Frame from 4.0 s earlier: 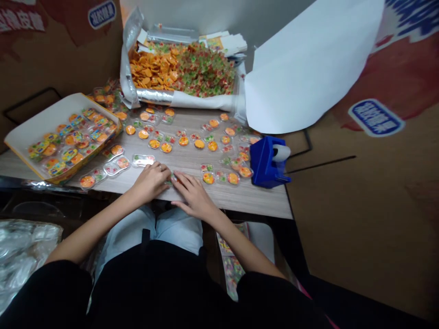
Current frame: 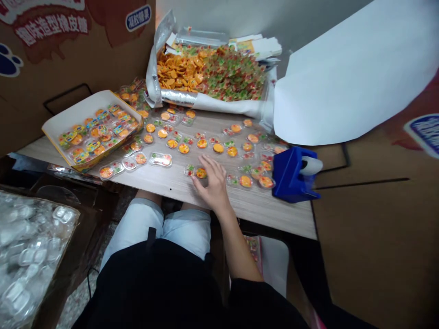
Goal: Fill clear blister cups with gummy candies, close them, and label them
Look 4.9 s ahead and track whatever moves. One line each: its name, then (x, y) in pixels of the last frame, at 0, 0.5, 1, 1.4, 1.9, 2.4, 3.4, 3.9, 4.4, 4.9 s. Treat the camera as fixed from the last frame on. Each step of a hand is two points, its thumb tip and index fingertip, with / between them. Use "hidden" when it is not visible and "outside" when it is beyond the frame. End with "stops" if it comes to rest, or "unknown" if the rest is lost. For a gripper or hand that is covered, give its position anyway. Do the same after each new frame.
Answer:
bunch of clear plastic blister lids: hidden (169, 167) (165, 160) (169, 169) (162, 163) (158, 163) hidden hidden hidden hidden
clear blister cup with gummies: (198, 172) (196, 170) (194, 168) (193, 169) (210, 162) hidden hidden hidden hidden hidden
clear blister cup with gummies: hidden hidden hidden hidden hidden (187, 161) (193, 172) (213, 181) hidden hidden
right hand: (193, 176)/(195, 159) (179, 181)/(173, 155) (196, 174)/(196, 163) (188, 187)/(186, 169) (196, 184)/(206, 159) (184, 171)/(182, 170) (183, 198)/(192, 171) (198, 200)/(213, 174) (163, 144)/(160, 131) (179, 166)/(181, 152)

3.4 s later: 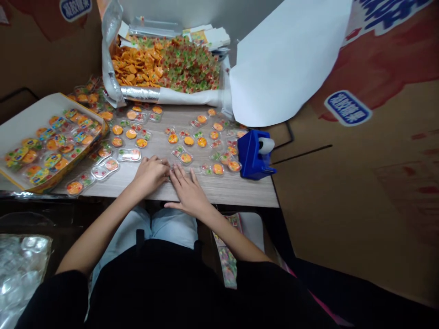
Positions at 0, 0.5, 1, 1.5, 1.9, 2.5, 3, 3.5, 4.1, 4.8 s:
bunch of clear plastic blister lids: hidden hidden hidden hidden hidden hidden outside (29, 244) (114, 179) outside
clear blister cup with gummies: (169, 172) (188, 177) hidden hidden hidden hidden hidden hidden hidden hidden
clear blister cup with gummies: hidden hidden hidden (152, 159) (158, 154) (148, 162) (147, 172) stops
left hand: (168, 178)/(170, 176) (10, 260)/outside unknown
right hand: (164, 200)/(168, 171) (178, 199)/(187, 171) (134, 149)/(129, 136) (154, 168)/(154, 154) (161, 166)/(157, 159) (151, 182)/(150, 162) (154, 196)/(149, 178) (150, 183)/(141, 165) (129, 181)/(115, 163) outside/(1, 237)

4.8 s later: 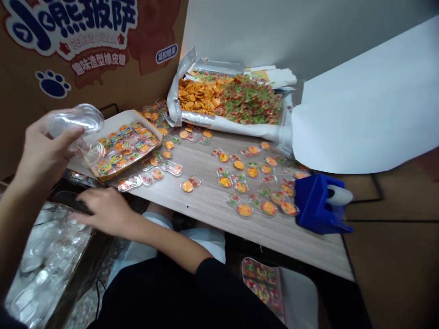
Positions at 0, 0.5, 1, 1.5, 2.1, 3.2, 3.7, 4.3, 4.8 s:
bunch of clear plastic blister lids: (77, 130) (169, 185) (175, 185) (172, 166) (160, 178) (167, 180) (168, 180) (169, 182) (181, 185)
clear blister cup with gummies: hidden hidden hidden hidden hidden hidden (196, 173) (193, 180) (201, 185)
clear blister cup with gummies: hidden hidden hidden hidden hidden (215, 190) (209, 191) (228, 188) (228, 188)
left hand: (93, 133)/(83, 117) (182, 187)/(179, 172) (182, 187)/(178, 173) (178, 164)/(171, 154) (166, 173)/(158, 164) (172, 174)/(163, 166) (176, 173)/(169, 164) (173, 177)/(167, 166) (189, 176)/(181, 166)
right hand: (75, 215)/(79, 202) (181, 190)/(172, 171) (187, 187)/(186, 173) (202, 177)/(193, 165) (196, 191)/(185, 185) (218, 180)/(216, 178) (204, 186)/(203, 175) (198, 187)/(189, 170) (187, 202)/(190, 182)

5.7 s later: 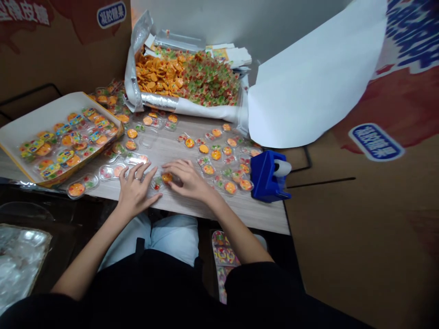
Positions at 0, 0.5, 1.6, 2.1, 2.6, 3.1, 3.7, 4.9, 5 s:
clear blister cup with gummies: (162, 180) (163, 178) (167, 175) (125, 161) hidden hidden hidden hidden hidden
clear blister cup with gummies: hidden hidden (188, 176) (184, 166) (185, 162) stops
clear plastic blister lid: hidden hidden hidden (134, 183) (153, 181) (171, 174) (173, 170) (158, 176) (160, 176)
left hand: (159, 192)/(157, 171) (161, 187)/(163, 188) (157, 183)/(160, 177) (123, 171)/(119, 163) (118, 168)/(117, 166) (153, 127)/(153, 117) (184, 132)/(188, 120) (157, 183)/(160, 174) (158, 182)/(160, 175)
right hand: (168, 180)/(160, 177) (171, 179)/(167, 187) (197, 181)/(185, 176) (184, 175)/(179, 170) (158, 189)/(153, 184) (172, 179)/(170, 171) (174, 176)/(173, 169) (165, 183)/(157, 174) (161, 188)/(157, 173)

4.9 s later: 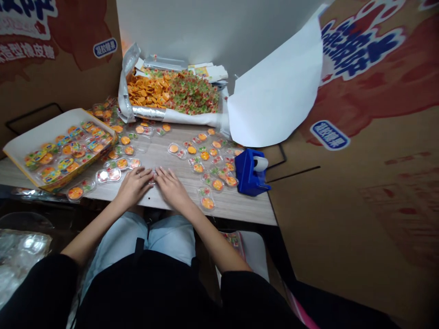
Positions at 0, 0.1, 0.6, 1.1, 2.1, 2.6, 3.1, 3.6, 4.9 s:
clear blister cup with gummies: (152, 178) (154, 178) (160, 178) (143, 150) hidden hidden hidden hidden hidden
clear blister cup with gummies: (206, 199) (206, 199) (205, 197) (166, 154) hidden hidden hidden hidden hidden
clear blister cup with gummies: hidden hidden hidden hidden hidden hidden (178, 175) (170, 175) (166, 152)
clear plastic blister lid: (152, 178) (154, 178) (160, 178) (143, 150) hidden hidden hidden hidden hidden
clear plastic blister lid: hidden hidden hidden hidden (176, 191) (194, 182) (185, 182) (169, 176) hidden
left hand: (152, 184)/(154, 177) (152, 183)/(154, 177) (156, 186)/(154, 183) (144, 158)/(139, 152) (184, 153)/(190, 140) (176, 144)/(182, 130) (173, 188)/(175, 159) (167, 183)/(169, 179) unknown
right hand: (159, 185)/(152, 176) (155, 189)/(151, 176) (197, 196)/(200, 188) (165, 157)/(162, 151) (181, 195)/(178, 189) (195, 191)/(192, 181) (189, 185)/(182, 176) (178, 185)/(166, 176) (203, 150)/(203, 145)

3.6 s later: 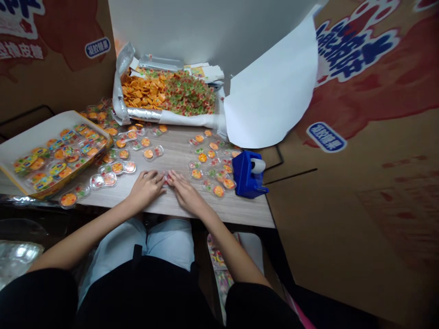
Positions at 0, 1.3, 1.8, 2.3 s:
clear blister cup with gummies: (166, 180) (161, 157) stops
clear blister cup with gummies: hidden hidden (201, 151) (177, 156)
right hand: (175, 189)/(163, 180) (200, 153)/(200, 147) (205, 149)/(203, 142) (181, 160)/(172, 151)

